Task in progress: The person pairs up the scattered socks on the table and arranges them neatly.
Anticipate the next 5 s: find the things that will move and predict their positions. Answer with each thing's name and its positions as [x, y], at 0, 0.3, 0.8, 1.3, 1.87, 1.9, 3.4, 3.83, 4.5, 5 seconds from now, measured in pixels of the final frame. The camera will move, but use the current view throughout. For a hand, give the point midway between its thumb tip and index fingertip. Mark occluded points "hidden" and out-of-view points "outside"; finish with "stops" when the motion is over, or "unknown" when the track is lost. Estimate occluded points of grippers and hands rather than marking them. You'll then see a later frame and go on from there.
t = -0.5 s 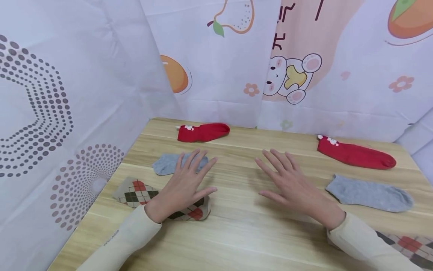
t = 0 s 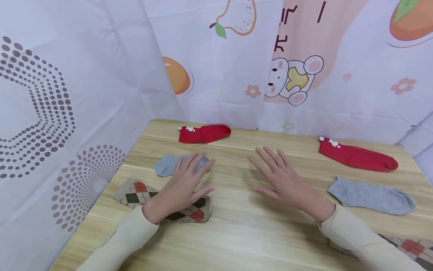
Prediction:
left hand: [212, 175] [209, 173] [204, 170] [199, 166] [196, 158] [196, 157] [190, 140] [187, 138] [185, 138] [188, 135]
right hand: [251, 175] [245, 171] [235, 169] [232, 164] [225, 159] [224, 158] [217, 144] [214, 140] [215, 137] [218, 132]

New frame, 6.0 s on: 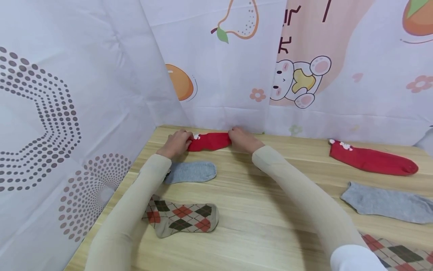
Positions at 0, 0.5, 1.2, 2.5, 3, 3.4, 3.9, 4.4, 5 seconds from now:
red sock with white decoration: [210, 142] [209, 142] [208, 143] [219, 142] [225, 144] [231, 147] [240, 151] [246, 157] [256, 169]
left hand: [189, 141] [189, 137] [187, 140] [195, 138] [200, 139] [205, 142] [213, 145] [218, 149] [228, 159]
right hand: [229, 139] [230, 139] [230, 139] [245, 136] [251, 139] [258, 142] [268, 146] [276, 154] [292, 170]

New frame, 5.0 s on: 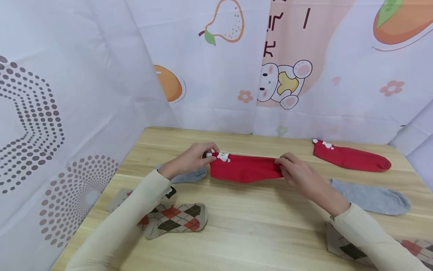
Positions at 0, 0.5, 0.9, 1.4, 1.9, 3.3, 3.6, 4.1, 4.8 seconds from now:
red sock with white decoration: [244, 168] [251, 177] [255, 186] [259, 198] [263, 208] [266, 212] stops
left hand: [216, 159] [222, 167] [226, 176] [229, 186] [233, 195] [249, 185] [259, 180] [271, 172] [287, 162]
right hand: [278, 168] [286, 176] [291, 187] [294, 198] [297, 207] [323, 201] [331, 194] [352, 192] [378, 190]

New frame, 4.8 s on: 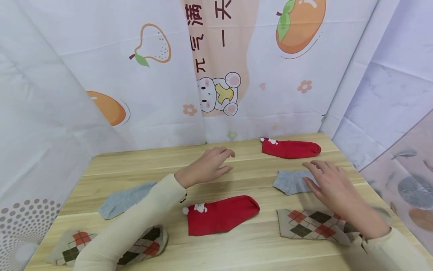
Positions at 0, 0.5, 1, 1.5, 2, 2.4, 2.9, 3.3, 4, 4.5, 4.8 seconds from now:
red sock with white decoration: [291, 149] [291, 149] [291, 149] [291, 149] [291, 149] [290, 149] [287, 151] [284, 152] [278, 158] [279, 154] [281, 153]
left hand: [232, 164] [241, 156] [245, 151] [250, 146] [257, 144] [263, 148] [264, 158] [261, 157] [255, 153] [254, 147] [253, 146]
right hand: [305, 174] [311, 169] [311, 166] [309, 162] [310, 159] [311, 155] [309, 152] [304, 154] [305, 155] [309, 148] [312, 148]

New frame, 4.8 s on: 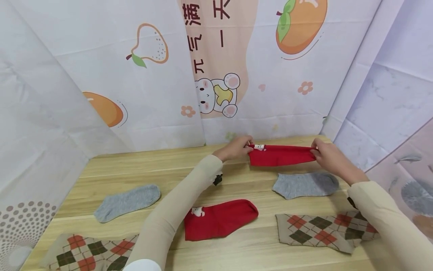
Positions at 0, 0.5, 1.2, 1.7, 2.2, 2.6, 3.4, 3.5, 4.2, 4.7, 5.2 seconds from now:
red sock with white decoration: [281, 156] [282, 157] [278, 160] [266, 167] [241, 179] [223, 189] [210, 216] stops
left hand: [253, 149] [253, 150] [248, 153] [233, 161] [209, 176] [190, 188] [176, 214] [177, 215] [184, 217] [197, 251] [198, 252]
right hand: [313, 151] [316, 153] [312, 155] [301, 160] [279, 169] [260, 176] [248, 201] [247, 203] [243, 207] [232, 236] [230, 236]

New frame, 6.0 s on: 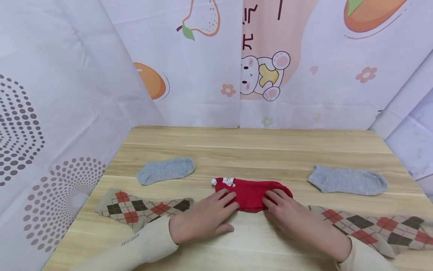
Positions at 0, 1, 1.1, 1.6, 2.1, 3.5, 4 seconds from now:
red sock with white decoration: [252, 194] [254, 175] [253, 172] [255, 166] [254, 158] [250, 138] [250, 133]
left hand: [235, 221] [238, 196] [239, 193] [241, 186] [242, 176] [247, 150] [248, 145]
right hand: [264, 211] [263, 193] [263, 190] [264, 182] [263, 172] [261, 147] [261, 140]

